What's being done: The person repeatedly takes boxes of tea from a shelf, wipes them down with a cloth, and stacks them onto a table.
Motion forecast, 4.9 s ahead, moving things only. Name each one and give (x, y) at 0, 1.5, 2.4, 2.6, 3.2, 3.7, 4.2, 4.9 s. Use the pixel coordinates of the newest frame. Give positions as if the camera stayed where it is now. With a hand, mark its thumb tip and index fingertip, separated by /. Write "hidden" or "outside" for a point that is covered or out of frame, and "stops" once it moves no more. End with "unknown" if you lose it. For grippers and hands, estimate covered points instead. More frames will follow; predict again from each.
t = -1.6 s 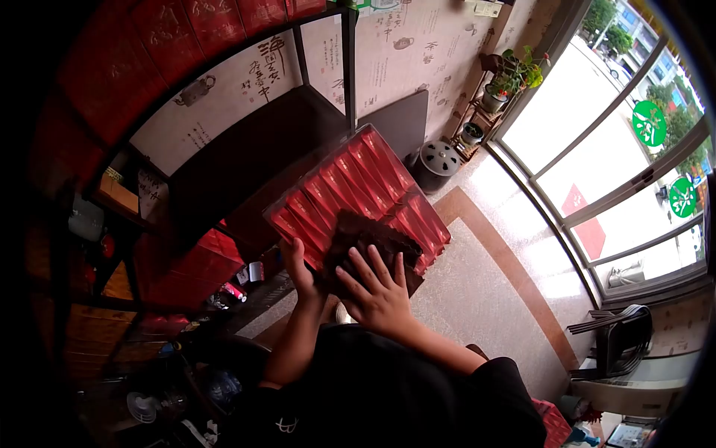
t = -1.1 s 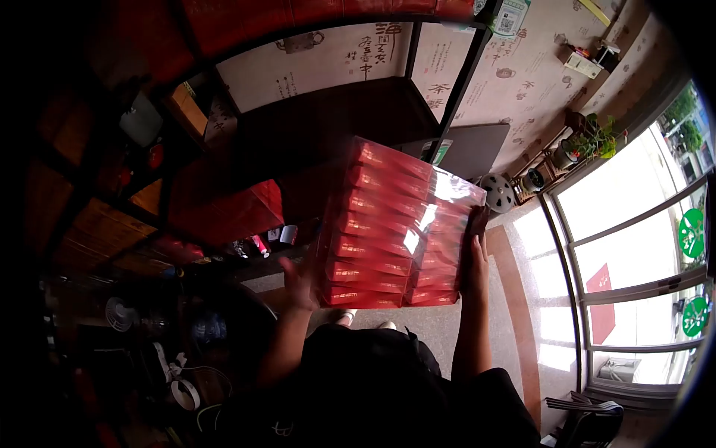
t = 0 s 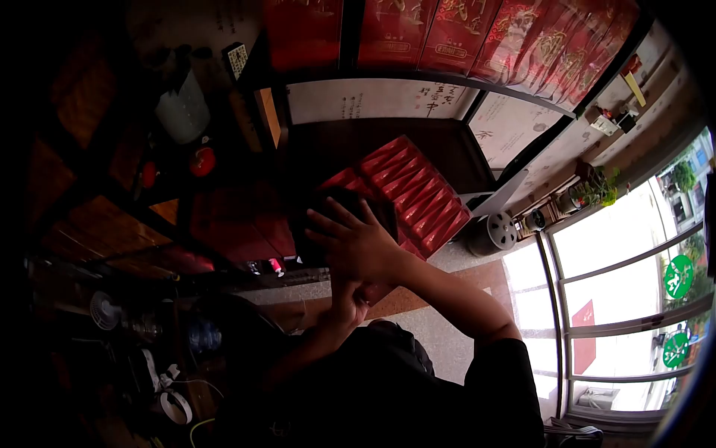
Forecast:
clear box of red tea packets: (392, 211) (402, 220) (415, 158) (404, 161) (413, 176) (414, 181) (400, 181) (388, 186)
dark brown cloth: (341, 222) (452, 213) (420, 195) (404, 195) (390, 200) (487, 148) (455, 193) (446, 201)
left hand: (361, 276)/(349, 248) (371, 254)/(380, 238) (372, 257)/(349, 223) (360, 243)/(344, 213) (357, 233)/(326, 192) (365, 238)/(348, 195) (365, 237)/(353, 205) (356, 238)/(342, 207)
right hand: (335, 251)/(319, 223) (469, 228)/(458, 208) (406, 232)/(387, 198) (381, 258)/(369, 217) (363, 263)/(342, 233) (507, 154)/(495, 127) (467, 171)/(459, 162) (452, 174)/(450, 168)

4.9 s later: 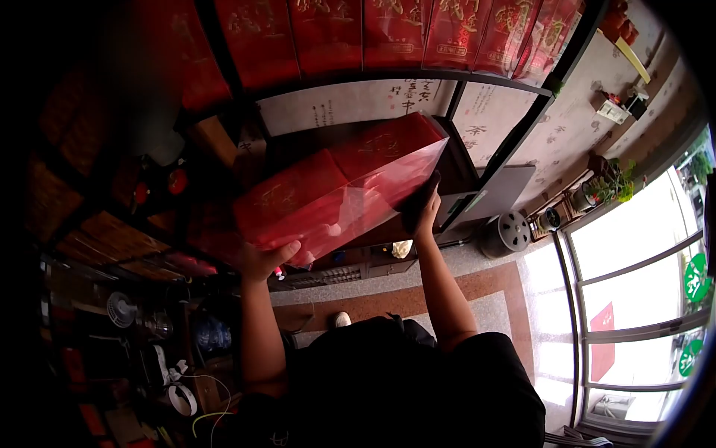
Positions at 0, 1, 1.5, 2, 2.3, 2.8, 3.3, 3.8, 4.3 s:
clear box of red tea packets: (341, 193) (358, 184) (366, 163) (378, 160) (376, 155) (393, 214) (390, 213) (383, 216) (380, 223)
dark brown cloth: (417, 204) (310, 226) (314, 194) (344, 243) (360, 217) (425, 224) (482, 229) (338, 248) (369, 215)
left hand: (298, 245)/(286, 216) (217, 244)/(281, 199) (228, 176)/(292, 161) (338, 214)/(320, 163) (326, 214)/(316, 166) (345, 276)/(348, 231) (353, 270)/(316, 234) (314, 262)/(336, 247) (355, 280)/(350, 258)
right hand: (421, 175)/(423, 168) (290, 267)/(284, 251) (302, 236)/(295, 230) (332, 256)/(314, 246) (353, 231)/(343, 223) (470, 182)/(450, 165) (492, 209)/(483, 199) (338, 281)/(332, 247) (345, 245)/(338, 215)

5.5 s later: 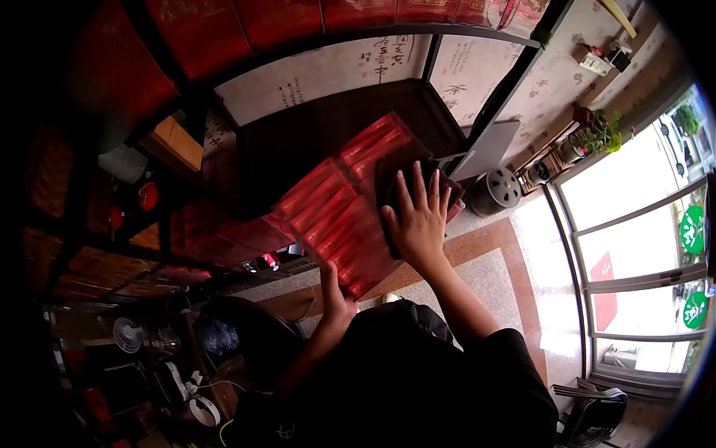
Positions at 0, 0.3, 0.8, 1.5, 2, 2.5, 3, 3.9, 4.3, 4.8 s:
clear box of red tea packets: (360, 202) (360, 198) (359, 195) (343, 213) (349, 186) (355, 192) (366, 181) (362, 192) (355, 198) (381, 199)
dark brown cloth: (416, 199) (352, 243) (347, 245) (430, 194) (382, 232) (443, 205) (429, 217) (371, 191) (403, 152) (294, 197)
left hand: (326, 262)/(335, 245) (312, 271)/(336, 247) (318, 265)/(341, 245) (313, 300)/(296, 255) (316, 268)/(325, 242) (332, 271)/(331, 240) (354, 265)/(335, 231) (336, 265)/(325, 235) (329, 266)/(323, 239) (345, 275)/(336, 240)
right hand: (382, 213)/(392, 178) (348, 281)/(342, 244) (346, 287)/(338, 254) (437, 175)/(426, 169) (360, 277)/(363, 250) (450, 200)/(438, 183) (438, 207)/(440, 192) (345, 219)/(349, 182) (385, 143)/(400, 114) (291, 233)/(267, 197)

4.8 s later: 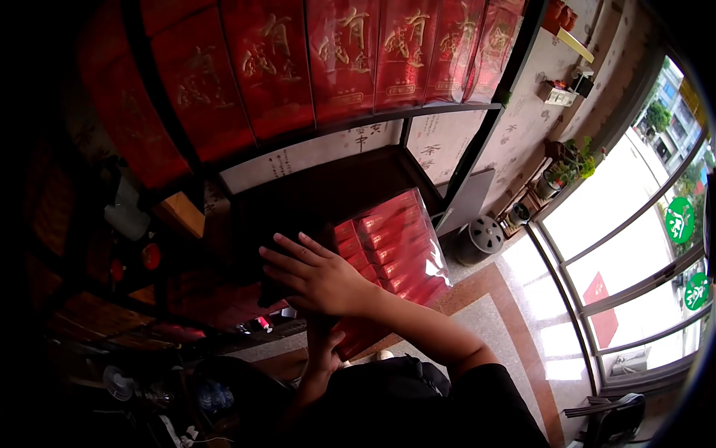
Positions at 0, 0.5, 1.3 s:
clear box of red tea packets: (369, 263) (337, 270) (385, 323)
dark brown cloth: (293, 267) (407, 243) (424, 260)
left hand: (341, 334)/(330, 303) (330, 352)/(307, 309) (384, 393)/(347, 368)
right hand: (291, 298)/(269, 266) (387, 274)/(397, 237) (431, 264)/(419, 232)

